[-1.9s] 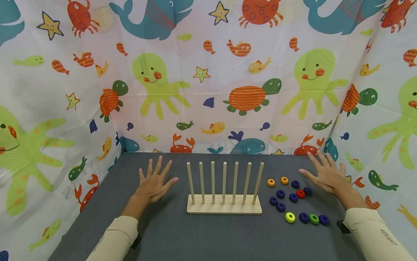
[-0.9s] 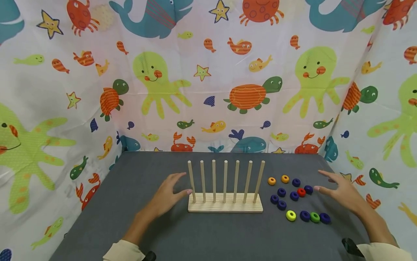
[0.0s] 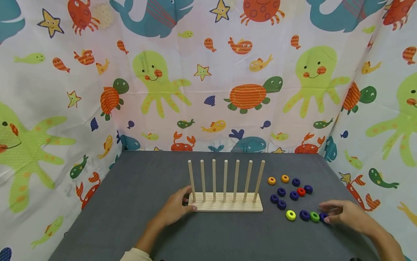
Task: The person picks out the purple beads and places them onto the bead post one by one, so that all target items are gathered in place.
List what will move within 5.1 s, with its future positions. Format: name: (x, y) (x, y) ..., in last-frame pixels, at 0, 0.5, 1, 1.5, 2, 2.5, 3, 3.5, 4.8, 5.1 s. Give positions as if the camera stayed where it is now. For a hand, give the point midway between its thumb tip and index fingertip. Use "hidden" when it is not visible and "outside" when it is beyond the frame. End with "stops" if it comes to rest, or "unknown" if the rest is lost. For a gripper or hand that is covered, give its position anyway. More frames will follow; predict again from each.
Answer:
purple bead: (324, 217) (324, 217) (318, 204) (298, 191) (282, 185) (264, 179) (246, 175) (229, 170) (195, 163) (191, 161)
right hand: (320, 211) (321, 215) (315, 202) (296, 188) (281, 184) (263, 178) (246, 175) (230, 170) (196, 163) (193, 162)

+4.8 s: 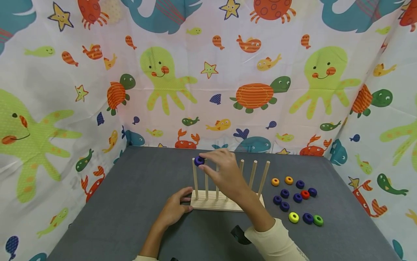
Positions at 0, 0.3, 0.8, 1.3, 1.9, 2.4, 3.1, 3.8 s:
purple bead: (199, 161) (195, 159) (194, 158) (197, 197) stops
right hand: (201, 161) (198, 160) (196, 158) (200, 157) (217, 159) (238, 166) (263, 175) (290, 184)

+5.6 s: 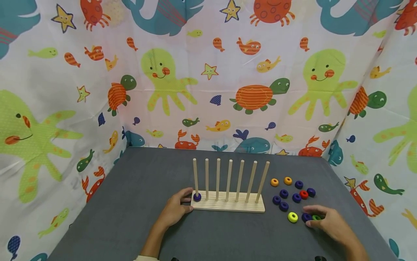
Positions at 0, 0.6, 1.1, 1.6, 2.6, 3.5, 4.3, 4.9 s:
purple bead: (306, 217) (306, 212) (304, 206) (295, 195) (289, 173) (264, 161) (231, 162) (211, 162)
right hand: (302, 214) (302, 208) (301, 202) (292, 191) (287, 172) (265, 162) (233, 164) (214, 162)

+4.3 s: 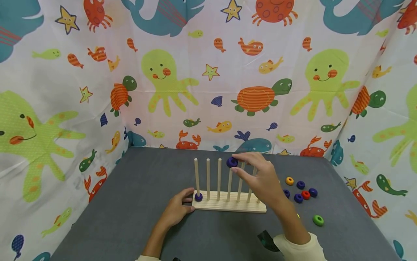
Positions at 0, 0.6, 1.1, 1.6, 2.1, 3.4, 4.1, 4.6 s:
purple bead: (232, 162) (213, 162) (201, 159) (197, 158) (198, 193) stops
right hand: (234, 164) (215, 162) (202, 160) (198, 159) (199, 158) (254, 167) (285, 168) (297, 170)

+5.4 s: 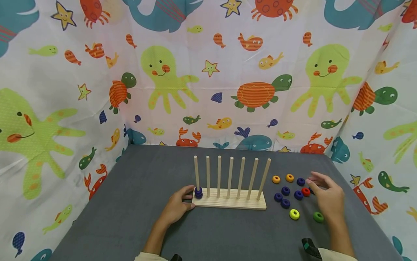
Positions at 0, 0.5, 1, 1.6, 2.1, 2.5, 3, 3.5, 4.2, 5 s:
purple bead: (313, 189) (313, 189) (313, 189) (312, 189) (313, 192) (313, 193) (315, 191) (309, 185) (299, 177) (287, 166)
right hand: (309, 175) (311, 182) (314, 184) (312, 187) (314, 191) (313, 191) (313, 188) (310, 184) (297, 174) (287, 165)

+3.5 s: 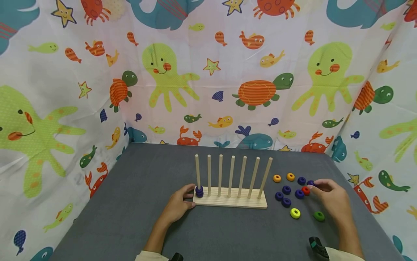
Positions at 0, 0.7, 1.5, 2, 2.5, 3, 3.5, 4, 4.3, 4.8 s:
purple bead: (311, 184) (300, 177) (289, 165) (285, 159) (271, 157) (247, 159) (228, 159) (212, 158) (205, 156) (199, 155)
right hand: (310, 183) (298, 174) (289, 164) (283, 159) (271, 158) (248, 159) (229, 160) (214, 159) (207, 157) (200, 156)

